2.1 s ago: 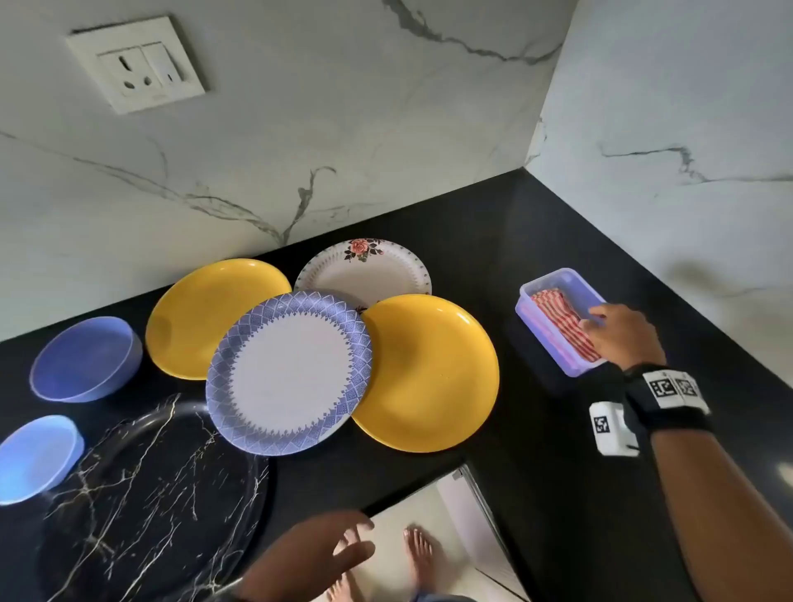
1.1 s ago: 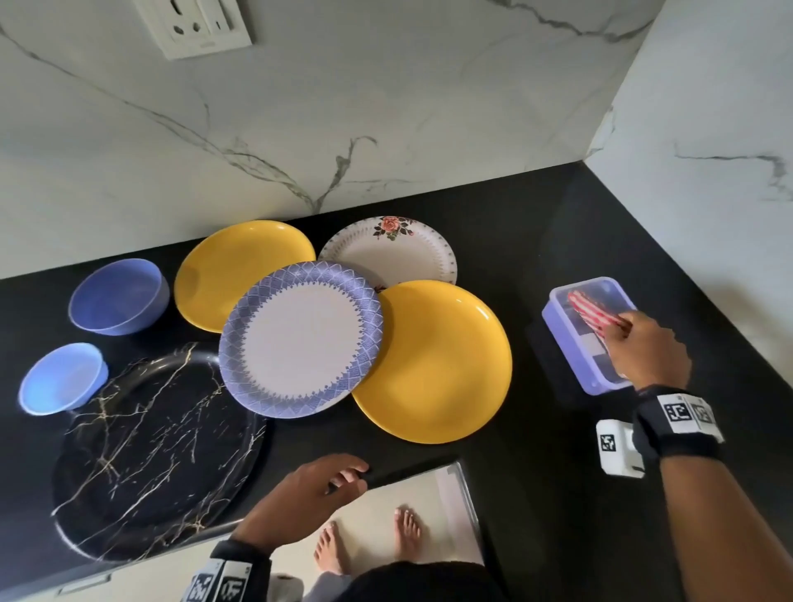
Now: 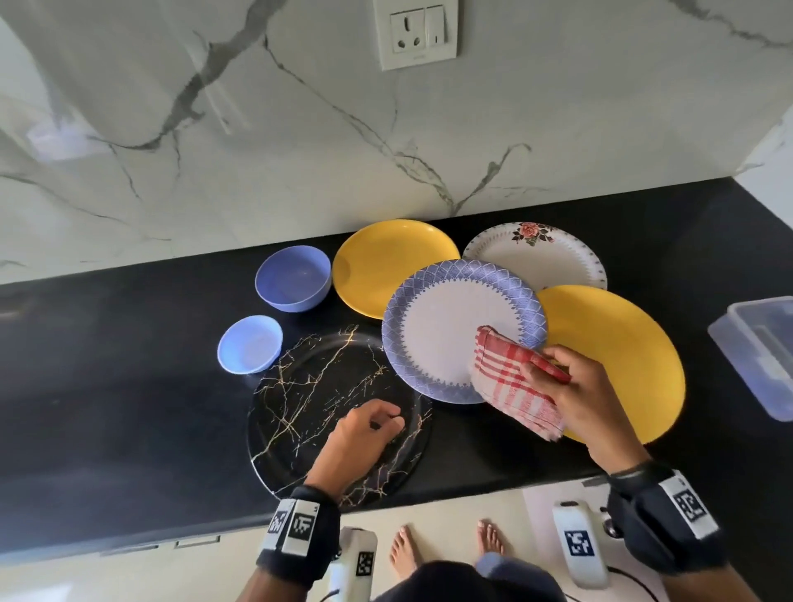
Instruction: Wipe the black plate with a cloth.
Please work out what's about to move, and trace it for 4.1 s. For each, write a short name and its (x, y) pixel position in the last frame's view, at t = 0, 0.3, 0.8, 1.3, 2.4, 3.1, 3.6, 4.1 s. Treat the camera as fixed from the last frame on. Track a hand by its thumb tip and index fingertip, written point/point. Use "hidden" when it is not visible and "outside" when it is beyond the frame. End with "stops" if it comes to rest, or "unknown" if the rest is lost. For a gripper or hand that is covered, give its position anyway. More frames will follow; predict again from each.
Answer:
red and white checked cloth: (517, 380) (509, 383) (518, 356) (510, 343) (488, 364) (491, 370) (410, 381) (387, 392)
white plate with blue patterned rim: (463, 330) (463, 330) (467, 327) (459, 324) (418, 338) (436, 317) (415, 331) (415, 331)
left hand: (399, 418)/(401, 413) (393, 382)/(384, 375) (414, 374)/(399, 366) (407, 355)/(402, 360) (396, 384)/(371, 356) (398, 362)/(367, 349) (266, 454)/(225, 458) (268, 441)/(250, 440)
right hand: (521, 365)/(521, 363) (512, 388)/(511, 350) (526, 355)/(527, 346) (533, 322)/(505, 324) (501, 355)/(489, 342) (502, 361)/(490, 350) (419, 371)/(402, 356) (390, 375)/(374, 365)

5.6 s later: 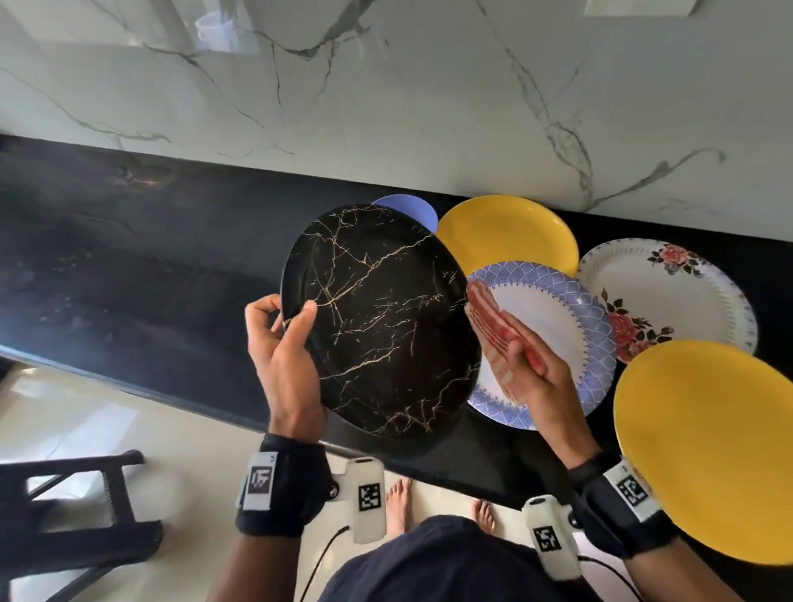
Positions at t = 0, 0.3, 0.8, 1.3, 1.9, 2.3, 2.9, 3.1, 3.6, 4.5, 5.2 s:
red and white checked cloth: (498, 335) (517, 355) (503, 347) (536, 347) (569, 343) (536, 365) (473, 339) (513, 367) (469, 366) (478, 261) (481, 264)
black plate with gold veins: (380, 320) (461, 327) (521, 311) (516, 310) (522, 328) (507, 316) (515, 318) (505, 314) (521, 319) (540, 331) (538, 340)
left hand: (309, 306)/(294, 308) (376, 306)/(381, 307) (452, 285)/(470, 304) (434, 286)/(474, 290) (444, 290)/(478, 294) (431, 280)/(468, 287) (433, 277)/(481, 299) (426, 279)/(470, 286) (444, 272)/(486, 294) (467, 269)/(478, 256) (453, 270)/(484, 265)
right hand: (508, 343)/(499, 315) (515, 398)/(507, 355) (487, 394)/(500, 336) (524, 388)/(523, 339) (555, 368)/(562, 327) (536, 413)/(529, 363) (473, 402)/(464, 347) (525, 422)/(511, 373) (473, 408)/(470, 350) (470, 315)/(475, 259) (477, 312)/(474, 256)

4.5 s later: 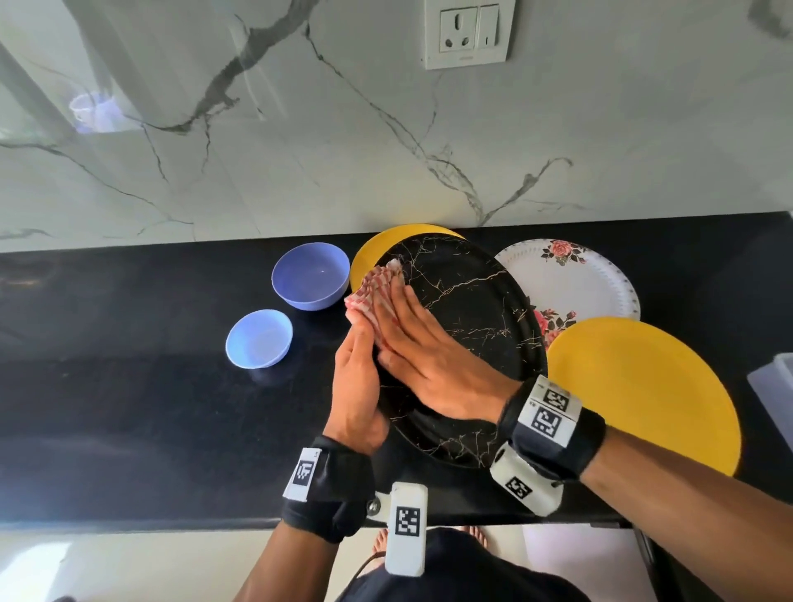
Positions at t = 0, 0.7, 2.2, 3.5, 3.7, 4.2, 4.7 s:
red and white checked cloth: (379, 298) (382, 300) (421, 361) (422, 351) (436, 351) (436, 355) (433, 381)
black plate with gold veins: (452, 349) (453, 357) (431, 339) (414, 320) (428, 320) (434, 321) (444, 326)
left hand: (367, 308)/(381, 292) (358, 312)/(387, 300) (338, 300)/(376, 300) (310, 314)/(346, 295) (327, 313)/(363, 289) (331, 311)/(379, 288) (347, 307)/(411, 316)
right hand: (383, 351)/(376, 296) (390, 345)/(373, 295) (399, 380)/(430, 298) (469, 390)/(484, 367) (480, 378)/(494, 356) (457, 424)/(451, 355) (413, 420)/(398, 359)

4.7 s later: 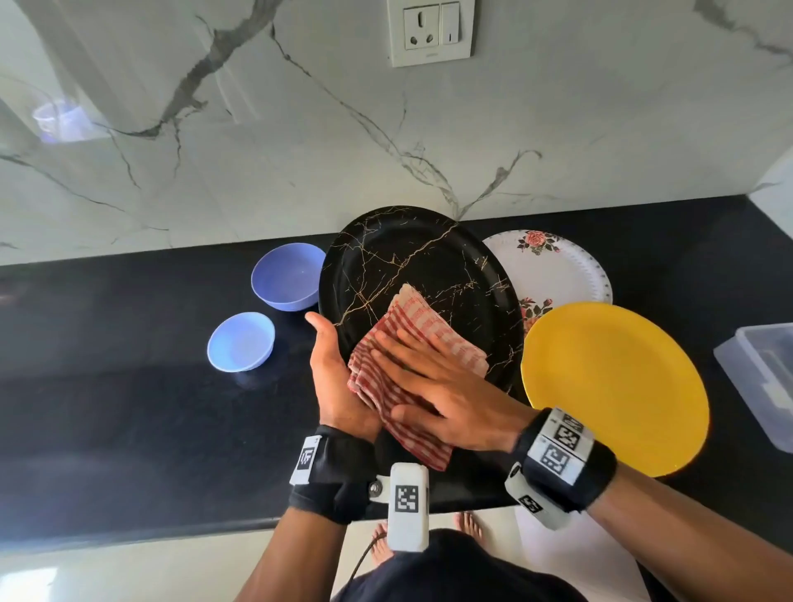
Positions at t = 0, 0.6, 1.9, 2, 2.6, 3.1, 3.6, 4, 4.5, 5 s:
red and white checked cloth: (413, 370) (460, 345) (447, 258) (461, 270) (442, 383) (332, 428) (237, 462) (229, 377) (230, 388) (212, 399)
black plate with gold veins: (421, 317) (414, 328) (436, 349) (421, 340) (417, 323) (312, 373) (217, 432) (230, 399) (238, 386) (233, 391)
left hand: (324, 302)/(390, 309) (313, 315)/(367, 298) (327, 311)/(365, 310) (314, 316)/(348, 308) (319, 290)/(353, 288) (212, 348)/(261, 336) (92, 433)/(156, 407) (142, 383)/(198, 374) (135, 363)/(212, 348) (89, 360)/(211, 329)
right hand: (394, 409)/(377, 351) (438, 359)/(433, 315) (417, 288)/(414, 239) (440, 289)/(443, 246) (427, 418)/(407, 375) (328, 473)/(297, 428) (225, 507)/(194, 467) (202, 405)/(192, 356) (206, 417)/(193, 369) (193, 426)/(191, 371)

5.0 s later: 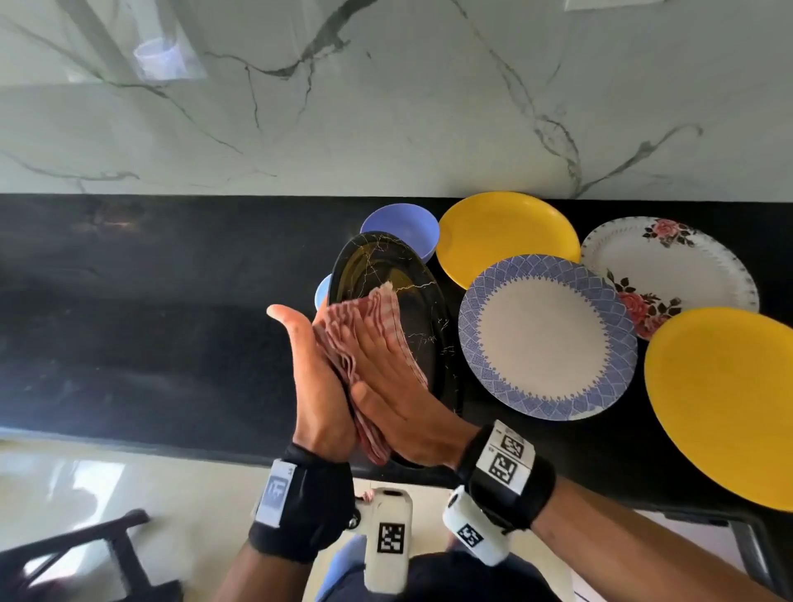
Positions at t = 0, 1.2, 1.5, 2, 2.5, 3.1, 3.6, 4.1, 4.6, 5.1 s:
red and white checked cloth: (369, 354) (370, 388) (341, 304) (413, 299) (416, 411) (357, 382) (354, 379) (391, 319) (342, 302) (418, 283)
black plate with gold veins: (392, 348) (368, 340) (377, 353) (369, 351) (361, 342) (365, 332) (356, 335) (362, 352) (343, 354) (334, 348)
left hand: (277, 302)/(362, 284) (304, 297)/(346, 288) (294, 300)/(353, 294) (315, 312)/(337, 298) (310, 301)/(328, 291) (296, 281)/(320, 272) (284, 290)/(309, 282) (276, 286)/(323, 318) (317, 309)/(332, 298) (285, 319)/(286, 336)
right hand: (356, 377)/(347, 324) (353, 433)/(343, 381) (330, 327)/(326, 278) (394, 300)/(395, 290) (396, 431)/(396, 382) (353, 434)/(343, 381) (382, 397)/(358, 370) (431, 322)/(378, 280) (336, 294)/(342, 270) (416, 268)/(423, 280)

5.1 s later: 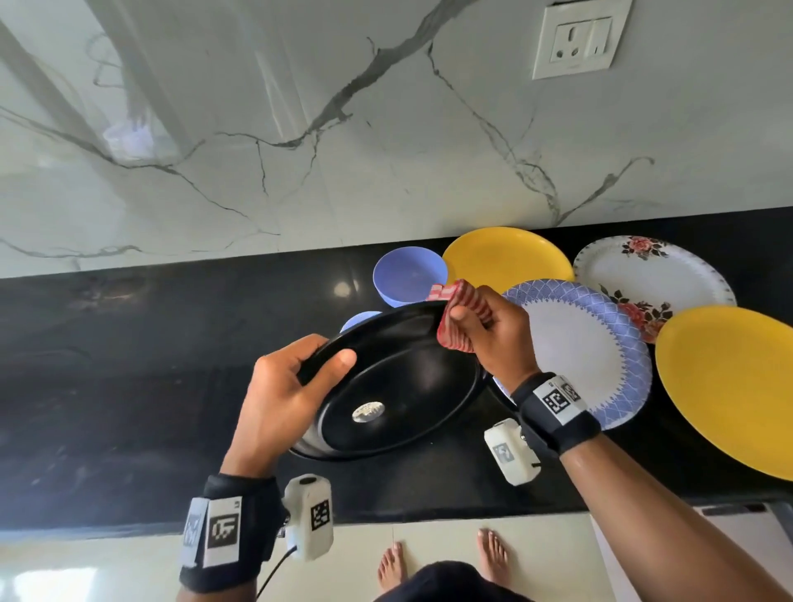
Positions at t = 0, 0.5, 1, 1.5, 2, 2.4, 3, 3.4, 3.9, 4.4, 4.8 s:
red and white checked cloth: (457, 313) (445, 303) (413, 319) (461, 332) (428, 290) (449, 306) (429, 274) (438, 277) (405, 293) (371, 348) (376, 341)
black plate with gold veins: (388, 380) (379, 370) (382, 387) (372, 382) (387, 365) (374, 371) (398, 359) (380, 367) (377, 387) (377, 381) (370, 374)
left hand: (346, 355)/(341, 372) (341, 339)/(336, 361) (382, 353)/(372, 360) (335, 348)/(337, 365) (364, 339)/(359, 349) (347, 329)/(331, 361) (370, 331)/(371, 331) (347, 325)/(353, 344) (324, 335)/(321, 373) (314, 329)/(322, 364) (312, 328)/(315, 368)
right hand: (457, 299)/(459, 310) (446, 290)/(445, 300) (407, 310)/(429, 311) (461, 302)/(446, 297) (422, 273)/(429, 286) (451, 282)/(434, 291) (417, 262)/(430, 271) (445, 260)/(430, 264) (394, 314)/(385, 297) (351, 381)/(344, 334) (350, 360)/(356, 314)

